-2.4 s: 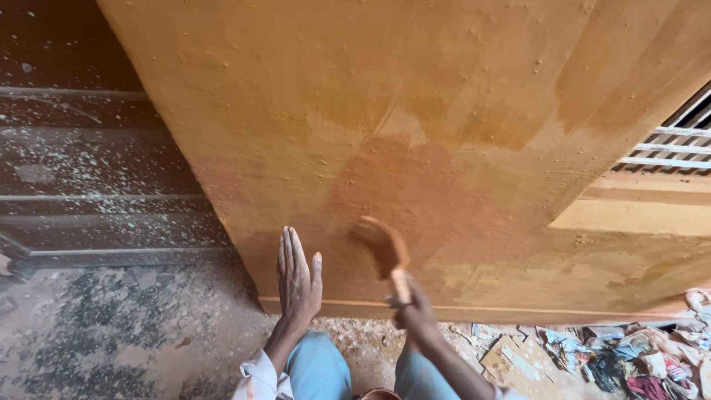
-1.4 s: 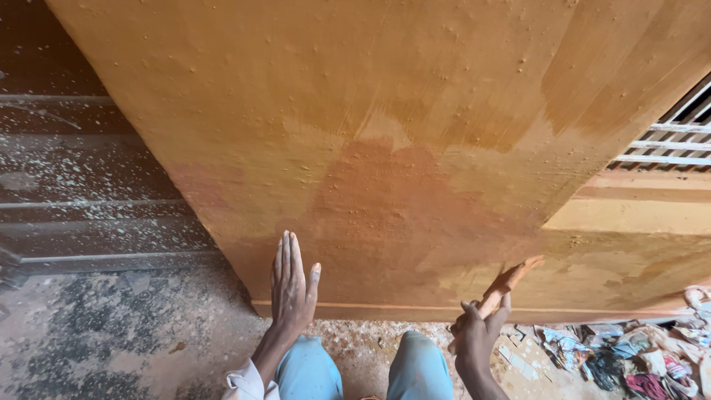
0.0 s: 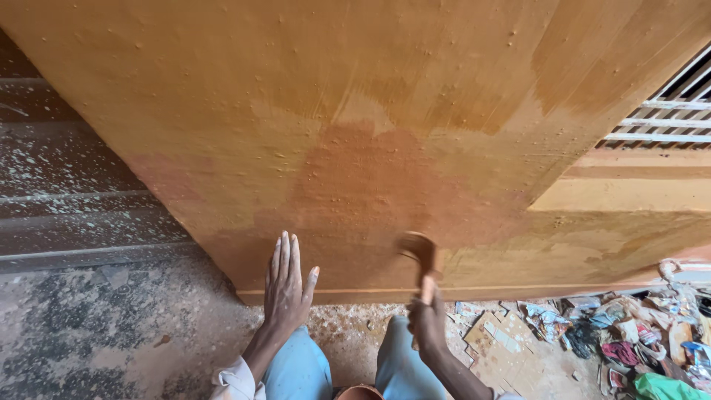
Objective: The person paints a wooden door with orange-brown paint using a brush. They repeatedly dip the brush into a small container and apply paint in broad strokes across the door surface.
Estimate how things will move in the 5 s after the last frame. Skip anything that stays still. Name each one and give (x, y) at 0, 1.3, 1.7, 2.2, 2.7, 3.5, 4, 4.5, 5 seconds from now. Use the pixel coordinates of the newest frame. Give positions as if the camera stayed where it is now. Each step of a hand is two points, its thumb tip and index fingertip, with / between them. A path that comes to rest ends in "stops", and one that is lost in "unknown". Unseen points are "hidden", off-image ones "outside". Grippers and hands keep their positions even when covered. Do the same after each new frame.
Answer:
wide paint-covered paintbrush: (427, 270) (373, 283) (368, 224) (400, 260) (370, 271) (376, 278) (499, 262) (423, 256) (421, 269)
left hand: (315, 269)/(291, 237) (316, 265)/(293, 230) (302, 256)/(277, 224) (296, 255)/(269, 228) (302, 258)/(275, 230) (301, 260)/(275, 232) (301, 260)/(270, 230) (305, 262)/(277, 231) (305, 261)/(275, 232)
right hand: (414, 304)/(415, 293) (380, 302)/(368, 296) (373, 259)/(361, 247) (395, 303)/(408, 270) (382, 326)/(384, 274) (394, 333)/(387, 277) (466, 288)/(497, 265) (425, 304)/(437, 263) (431, 282)/(421, 277)

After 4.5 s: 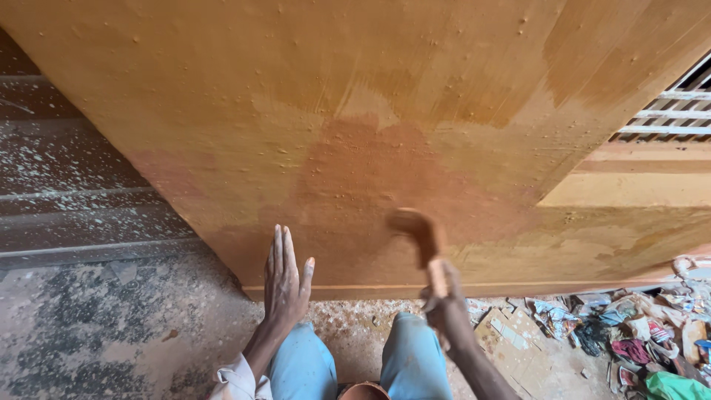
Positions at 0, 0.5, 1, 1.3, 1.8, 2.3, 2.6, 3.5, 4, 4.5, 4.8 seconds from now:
wide paint-covered paintbrush: (430, 254) (428, 267) (509, 269) (426, 270) (382, 274) (368, 250) (348, 260) (507, 269) (420, 255) (423, 262) (360, 289)
left hand: (310, 259)/(282, 228) (309, 258)/(280, 229) (314, 261)/(286, 230) (316, 261)/(287, 230) (314, 258)/(287, 227) (310, 257)/(285, 224) (304, 254)/(278, 220) (297, 252)/(267, 224) (304, 256)/(277, 225) stops
right hand: (431, 303)/(444, 261) (438, 280)/(428, 275) (499, 273)/(507, 274) (428, 281)/(430, 272) (390, 303)/(378, 290) (370, 293)/(362, 284) (353, 283)/(343, 278) (491, 276)/(474, 278) (422, 274)/(409, 281) (425, 273)/(410, 284) (379, 298)/(368, 319)

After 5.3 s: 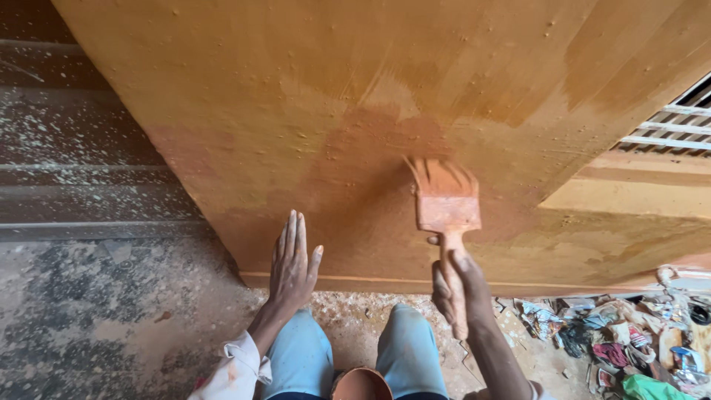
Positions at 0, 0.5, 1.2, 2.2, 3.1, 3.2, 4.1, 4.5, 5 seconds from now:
wide paint-covered paintbrush: (449, 222) (376, 268) (346, 269) (471, 249) (397, 240) (380, 252) (413, 280) (414, 384) (402, 396)
left hand: (319, 246)/(296, 214) (323, 246)/(305, 212) (312, 241)/(295, 207) (308, 238)/(285, 208) (317, 242)/(295, 209) (317, 242)/(295, 209) (296, 255)/(301, 253) (302, 270)/(305, 279) (357, 315)/(363, 300)
right hand: (454, 253)/(431, 245) (383, 276)/(366, 280) (351, 271)/(334, 277) (450, 267)/(447, 267) (401, 275)/(392, 263) (392, 281)/(381, 267) (436, 323)/(435, 292) (456, 398)/(429, 359) outside/(422, 381)

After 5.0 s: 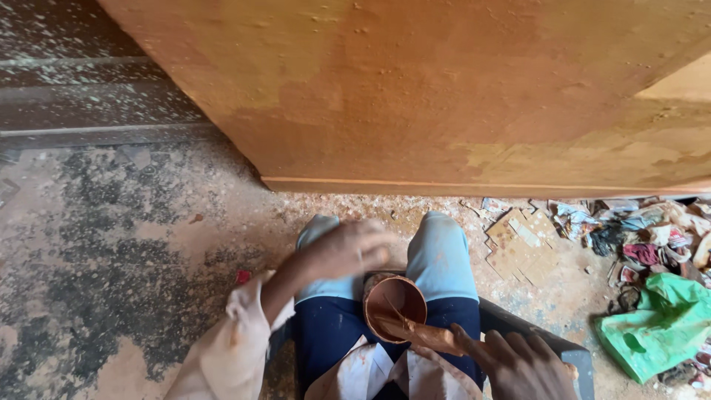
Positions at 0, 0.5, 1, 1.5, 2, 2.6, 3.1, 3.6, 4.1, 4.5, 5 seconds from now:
wide paint-covered paintbrush: (435, 337) (432, 330) (400, 305) (411, 308) (454, 323) (435, 322) (438, 360) (429, 333) (490, 188) (434, 148) (512, 170)
left hand: (387, 256)/(392, 238) (392, 349)/(398, 296) (384, 335)/(365, 311) (366, 315)/(369, 310) (374, 317)/(372, 310) (362, 295)/(356, 297) (358, 296)/(350, 292) (362, 256)/(365, 250) (343, 150)/(292, 104) (337, 166)/(295, 121) (341, 164)/(297, 118)
right hand: (489, 364)/(457, 322) (472, 353)/(451, 300) (419, 324)/(408, 300) (427, 323)/(408, 288) (509, 338)/(464, 304) (487, 342)/(455, 310) (481, 395)/(456, 362) (478, 323)/(472, 296) (503, 226)/(476, 223) (422, 188)/(414, 182) (518, 209)/(496, 201)

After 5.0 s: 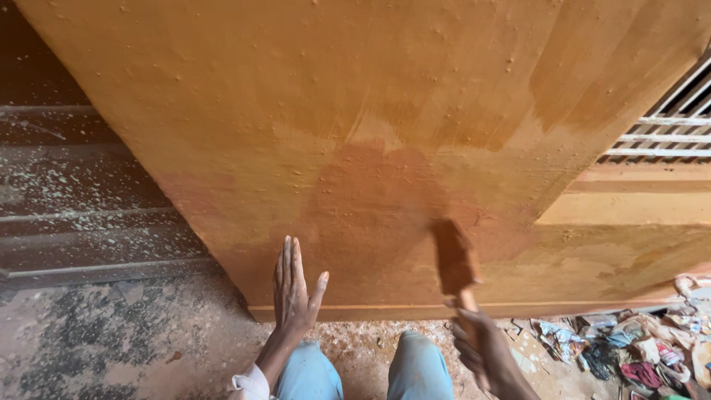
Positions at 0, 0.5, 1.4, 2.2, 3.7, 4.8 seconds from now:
wide paint-covered paintbrush: (459, 276) (414, 274) (403, 284) (426, 239) (506, 284) (427, 275)
right hand: (467, 309)/(452, 302) (418, 306)/(411, 292) (413, 320)/(407, 310) (419, 296)/(433, 265) (480, 317)/(505, 293) (418, 319)/(424, 301)

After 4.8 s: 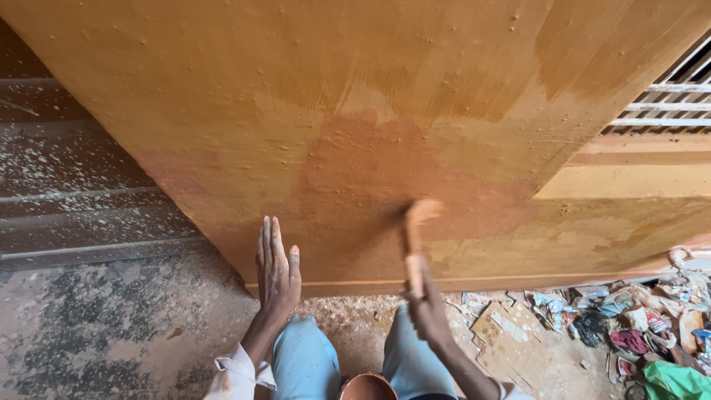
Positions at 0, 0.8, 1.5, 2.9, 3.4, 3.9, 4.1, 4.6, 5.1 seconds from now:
wide paint-covered paintbrush: (413, 247) (405, 233) (387, 252) (390, 215) (410, 237) (473, 250) (441, 265) (432, 183) (362, 276)
left hand: (294, 248)/(272, 219) (305, 249)/(275, 216) (300, 250)/(279, 218) (277, 235)/(251, 209) (288, 240)/(261, 212) (289, 240)/(263, 212) (297, 241)/(270, 213) (304, 245)/(273, 215) (310, 251)/(282, 218)
right hand: (404, 292)/(411, 273) (398, 282)/(407, 254) (380, 292)/(399, 257) (388, 284)/(403, 259) (394, 277)/(391, 283) (447, 279)/(445, 283) (435, 286)/(433, 284) (448, 235)/(414, 234) (366, 280)/(350, 286)

